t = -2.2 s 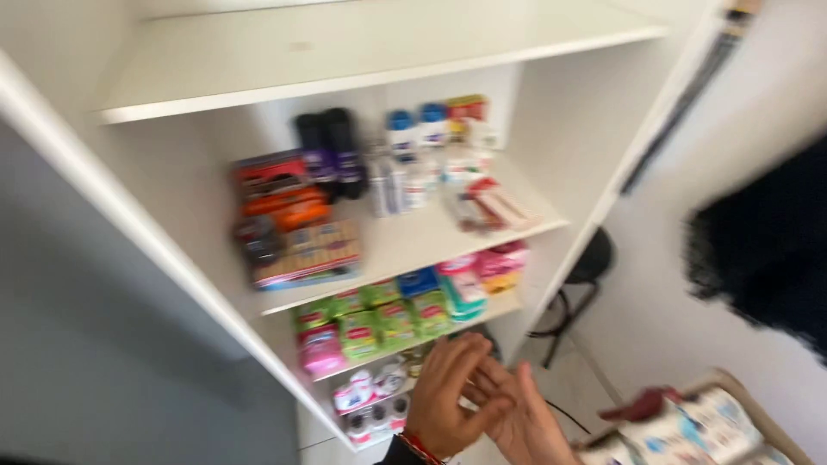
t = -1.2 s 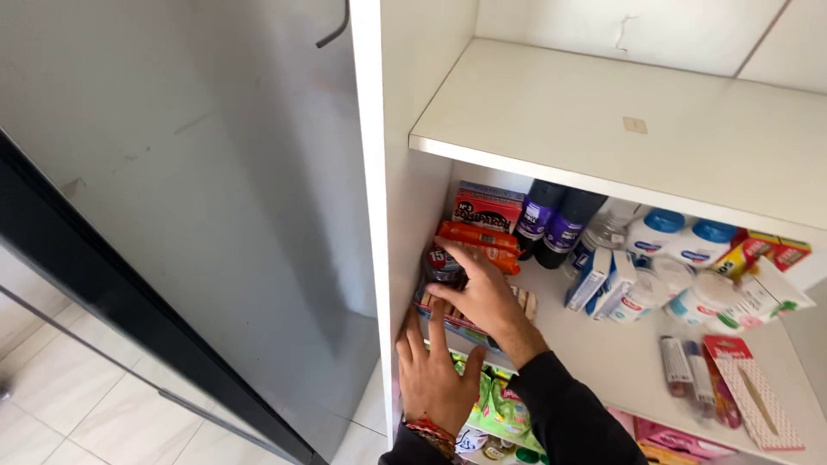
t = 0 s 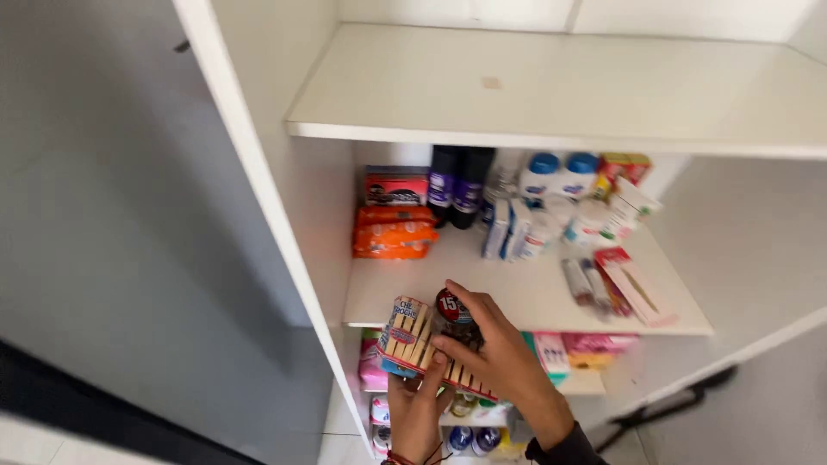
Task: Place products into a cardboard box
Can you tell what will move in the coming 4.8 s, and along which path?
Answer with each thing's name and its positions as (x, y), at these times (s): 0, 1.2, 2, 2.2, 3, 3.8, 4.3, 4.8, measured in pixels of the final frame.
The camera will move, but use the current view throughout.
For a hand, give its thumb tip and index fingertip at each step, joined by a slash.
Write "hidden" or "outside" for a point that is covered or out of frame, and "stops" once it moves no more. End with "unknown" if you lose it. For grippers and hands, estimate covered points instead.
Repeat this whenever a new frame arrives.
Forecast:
pack of wooden clothespins: (429, 349) outside outside outside outside outside outside outside
pack of steel scourers with round label: (459, 320) outside outside outside outside outside outside outside
left hand: (440, 353)/(421, 339) outside outside outside outside outside outside outside
right hand: (439, 337)/(446, 283) outside outside outside outside outside outside outside

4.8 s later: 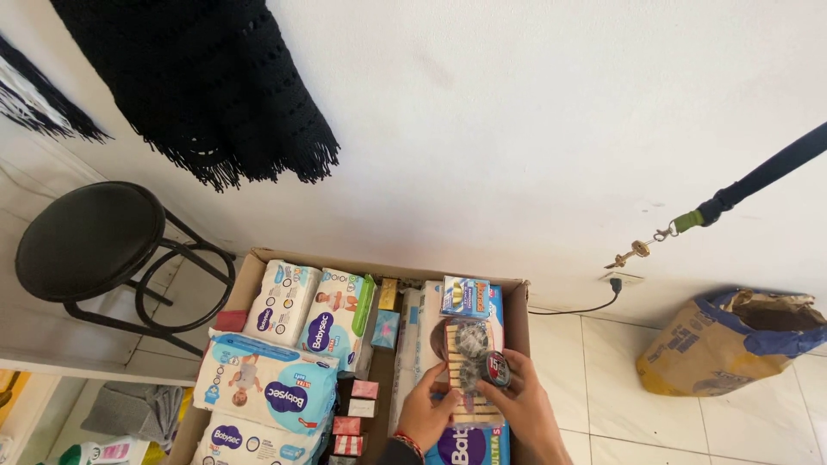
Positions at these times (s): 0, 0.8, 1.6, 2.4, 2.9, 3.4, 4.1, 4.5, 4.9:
pack of wooden clothespins: (472, 372) (464, 350) (467, 348) (465, 341) stops
pack of steel scourers with round label: (481, 355) (477, 353) (471, 347) (468, 337) stops
left hand: (458, 387)/(450, 361) (483, 378)/(482, 380) (442, 365)/(422, 330) (383, 415)/(377, 391) outside outside outside outside outside
right hand: (480, 382)/(500, 354) (500, 382)/(519, 346) (494, 376)/(526, 340) (449, 377)/(438, 365) outside outside outside outside outside

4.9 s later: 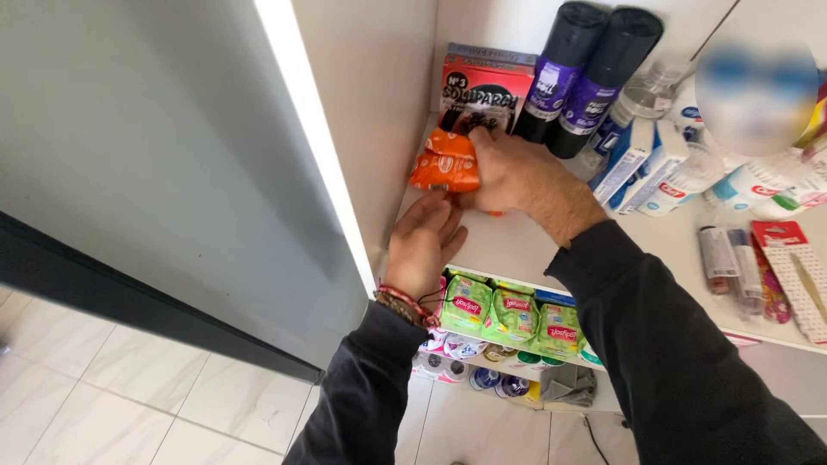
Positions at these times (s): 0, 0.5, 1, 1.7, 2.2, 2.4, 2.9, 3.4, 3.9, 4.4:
bunch of orange packets: (457, 161) (487, 205) (509, 249) outside outside outside outside outside outside outside
left hand: (444, 204)/(441, 190) (476, 221)/(469, 216) (508, 238)/(502, 237) outside outside outside outside outside outside outside
right hand: (463, 208)/(475, 149) (467, 249)/(505, 191) (476, 274)/(518, 224) outside outside outside outside outside outside outside

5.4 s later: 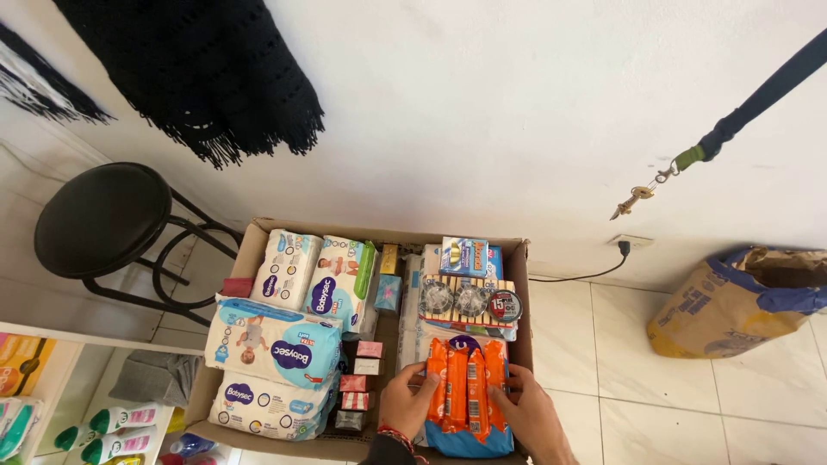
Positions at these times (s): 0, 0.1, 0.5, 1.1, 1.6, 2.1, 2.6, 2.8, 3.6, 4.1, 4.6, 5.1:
left hand: (437, 372)/(430, 365) (434, 371)/(425, 368) (418, 379)/(414, 360) outside/(188, 446) outside outside outside outside outside outside outside outside
right hand: (491, 384)/(508, 370) (493, 384)/(509, 370) (456, 361)/(446, 346) (164, 441)/outside outside outside outside outside outside outside outside outside

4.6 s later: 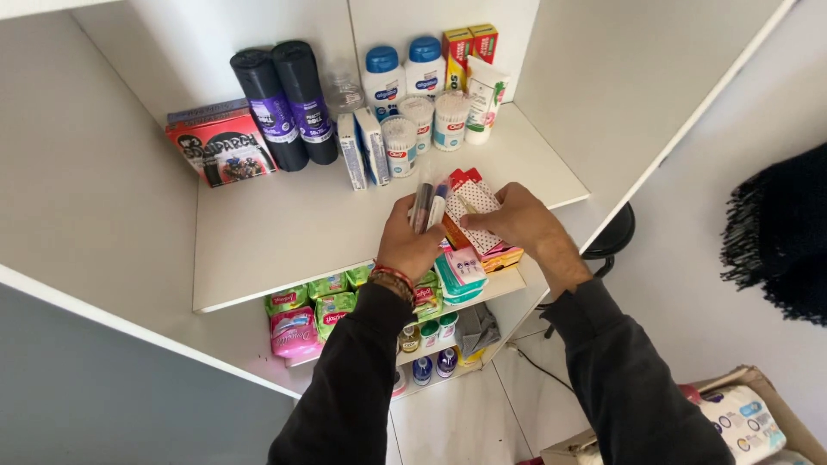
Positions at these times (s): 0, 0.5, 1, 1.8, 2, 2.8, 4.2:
small cosmetic tubes: (429, 207) (516, 283) (633, 440) outside outside hidden hidden
red polka-dot carded tweezer packs: (476, 212) (533, 286) outside outside outside hidden hidden
left hand: (443, 225)/(420, 197) (502, 313)/(507, 262) outside/(625, 420) outside outside outside (515, 372)/(518, 382)
right hand: (455, 224)/(494, 206) (515, 294)/(509, 280) outside/(650, 434) outside outside outside (620, 453)/(521, 377)

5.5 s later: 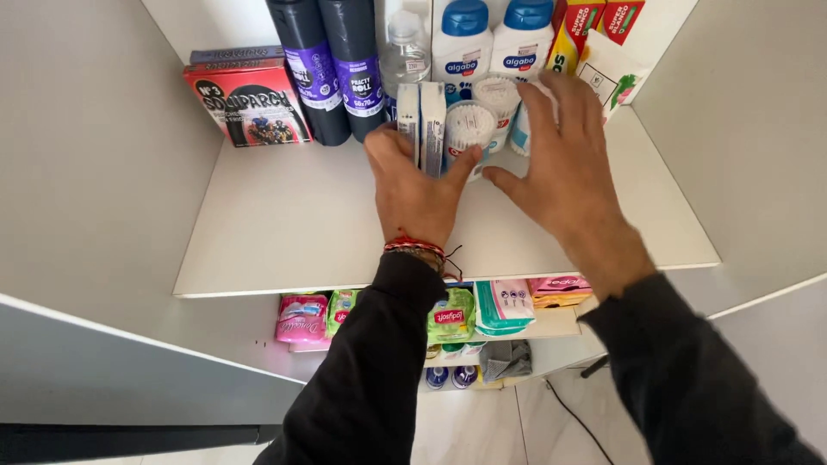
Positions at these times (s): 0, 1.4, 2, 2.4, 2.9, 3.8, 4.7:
pair of white and blue boxes: (420, 127) (438, 160) (416, 191) (420, 228) outside outside outside
bunch of cotton swab tubs: (491, 123) (507, 159) (497, 201) (506, 246) outside outside outside
left hand: (477, 149)/(407, 153) (481, 186)/(435, 138) (468, 226)/(432, 171) (469, 266)/(441, 210) outside outside outside
right hand: (485, 170)/(519, 88) (510, 194)/(492, 112) (472, 241)/(469, 148) (480, 288)/(493, 200) outside outside outside

